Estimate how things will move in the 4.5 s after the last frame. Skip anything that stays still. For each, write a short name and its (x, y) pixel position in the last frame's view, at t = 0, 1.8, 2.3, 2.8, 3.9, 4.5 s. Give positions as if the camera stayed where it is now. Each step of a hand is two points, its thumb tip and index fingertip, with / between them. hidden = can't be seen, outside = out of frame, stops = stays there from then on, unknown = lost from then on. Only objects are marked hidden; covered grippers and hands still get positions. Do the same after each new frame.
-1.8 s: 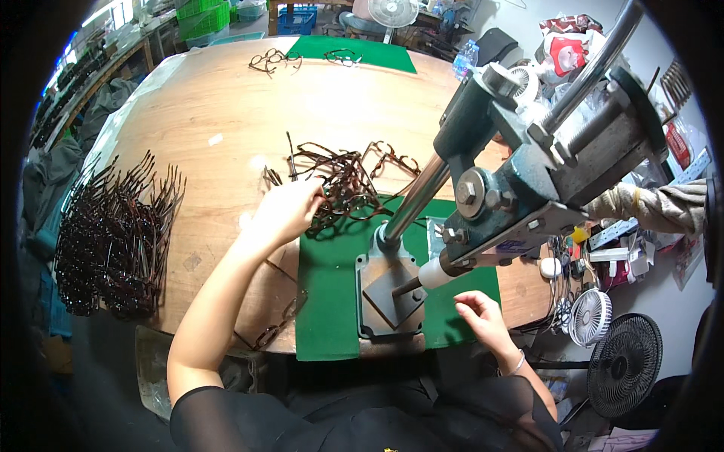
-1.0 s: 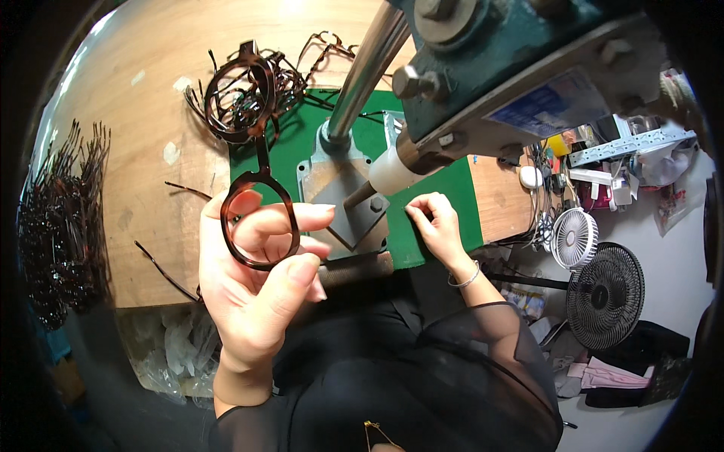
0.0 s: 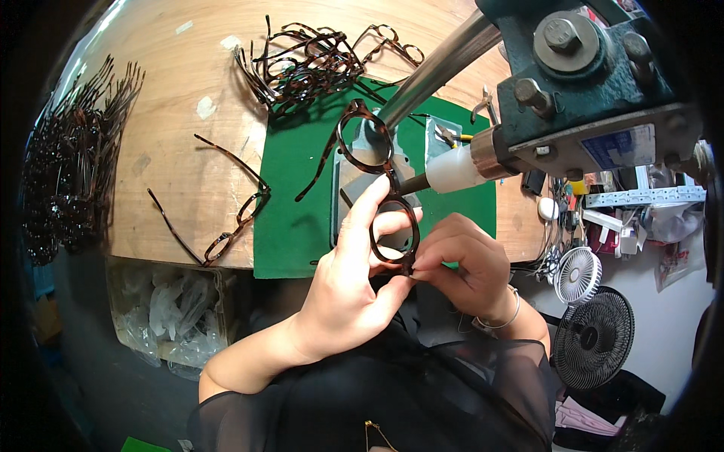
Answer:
round tortoiseshell eyeglass frame: (385, 186) (444, 87) (427, 113) (367, 169) (393, 278) (393, 307)
left hand: (405, 278)/(376, 180) (488, 185)/(456, 111) (459, 218)/(425, 111) (395, 240)/(363, 166) (402, 306)/(413, 261) (414, 310)/(423, 260)

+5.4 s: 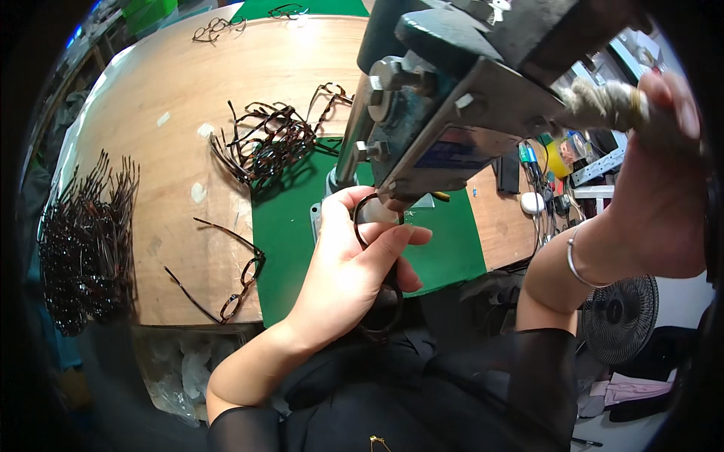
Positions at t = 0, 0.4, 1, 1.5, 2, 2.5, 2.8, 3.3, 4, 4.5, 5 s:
round tortoiseshell eyeglass frame: (382, 266) (395, 262) (309, 280) (225, 270) (222, 286) stops
round tortoiseshell eyeglass frame: hidden hidden hidden hidden hidden (269, 172) (214, 171) (208, 237) (260, 216) (332, 234) (342, 233)
cloth-wrapped press lever: (622, 107) (604, 181) (626, 102) (626, 102) (626, 102) (626, 102) (626, 102) hidden hidden hidden hidden
left hand: (403, 227)/(385, 197) (405, 232)/(378, 197) (336, 281)/(324, 250) (252, 274)/(242, 251) (256, 149)/(246, 150) (277, 160)/(274, 159) (195, 169)/(195, 155) (168, 238)/(170, 236) (311, 282)/(254, 211) (371, 304)/(320, 230) (378, 306)/(331, 229)

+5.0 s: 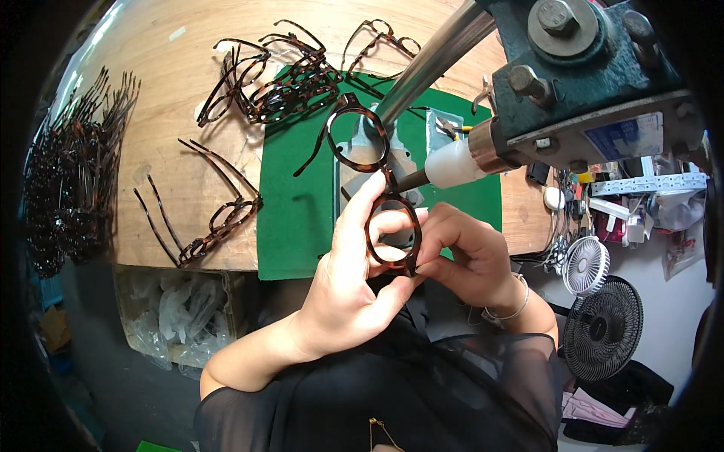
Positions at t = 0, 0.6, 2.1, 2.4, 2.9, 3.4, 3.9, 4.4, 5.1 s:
round tortoiseshell eyeglass frame: (382, 181) (395, 184) (433, 86) (383, 121) (355, 172) (373, 251) (389, 291) (390, 305) (395, 313)
left hand: (409, 279)/(370, 173) (413, 283)/(386, 178) (479, 194)/(444, 95) (446, 236)/(389, 110) (399, 244)/(348, 157) (364, 215)/(379, 240) (411, 286)/(412, 237) (410, 301)/(418, 256) (416, 313)/(425, 261)

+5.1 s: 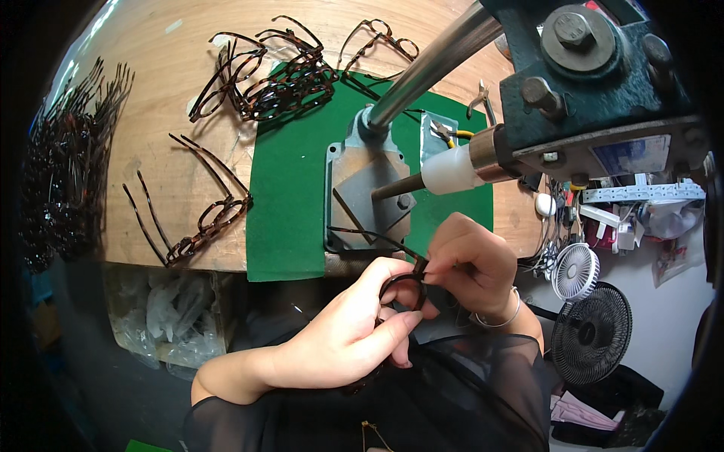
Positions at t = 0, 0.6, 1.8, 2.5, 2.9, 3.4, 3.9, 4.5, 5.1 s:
round tortoiseshell eyeglass frame: (387, 319) (389, 322) (392, 279) (440, 251) (453, 242) (377, 252) (212, 213) (208, 217) (203, 221)
round tortoiseshell eyeglass frame: hidden hidden hidden hidden hidden hidden hidden (261, 75) outside
left hand: (409, 318)/(418, 266) (409, 324)/(415, 273) (416, 268)/(419, 205) (468, 198)/(448, 154) (471, 204)/(444, 149) (397, 217)/(388, 171) (251, 208)/(246, 185) (270, 98)/(266, 92) outside/(306, 2)
right hand: (422, 277)/(429, 268) (423, 280)/(431, 273) (444, 206)/(445, 202) unknown

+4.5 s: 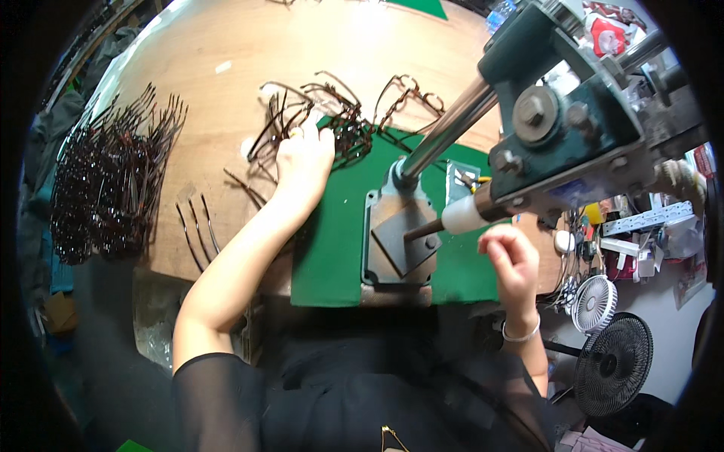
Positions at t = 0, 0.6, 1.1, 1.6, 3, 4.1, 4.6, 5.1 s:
round tortoiseshell eyeglass frame: (311, 127) (370, 70) (375, 192) (395, 221) (425, 236) (435, 169) (460, 152) (447, 150)
cloth-wrapped press lever: (686, 183) (686, 183) (686, 183) (686, 183) (686, 183) (686, 183) (674, 237) (699, 188)
left hand: (319, 148)/(316, 143) (324, 76)/(354, 79) (412, 290)/(352, 181) (424, 298)/(388, 213) (429, 317)/(418, 230) (472, 262)/(436, 163) (486, 232)/(459, 152) (483, 238)/(459, 162)
right hand: (492, 245)/(488, 239) (449, 259)/(453, 237) (459, 249)/(462, 248) (454, 250)/(457, 248) (437, 315)/(443, 303) (579, 245)/(569, 228) unknown

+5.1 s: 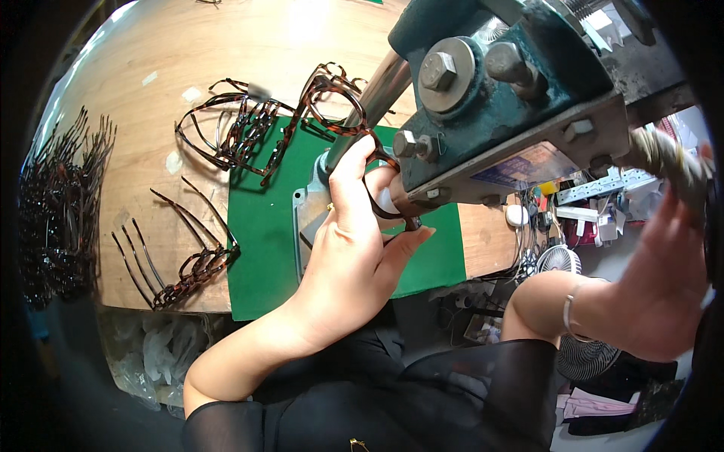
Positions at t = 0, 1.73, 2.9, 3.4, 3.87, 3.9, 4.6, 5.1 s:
round tortoiseshell eyeglass frame: (369, 138) (332, 258) (355, 344) (367, 273) (385, 272) (385, 273) (370, 277) (281, 260)
cloth-wrapped press lever: (679, 164) hidden hidden (667, 155) (648, 183) (646, 185) (670, 164) hidden
left hand: (419, 232)/(383, 150) (348, 238)/(342, 205) (374, 345)/(382, 297) (393, 253)/(375, 199) (409, 239)/(391, 193) (410, 240)/(391, 193) (394, 248)/(379, 201) (300, 260)/(290, 228)

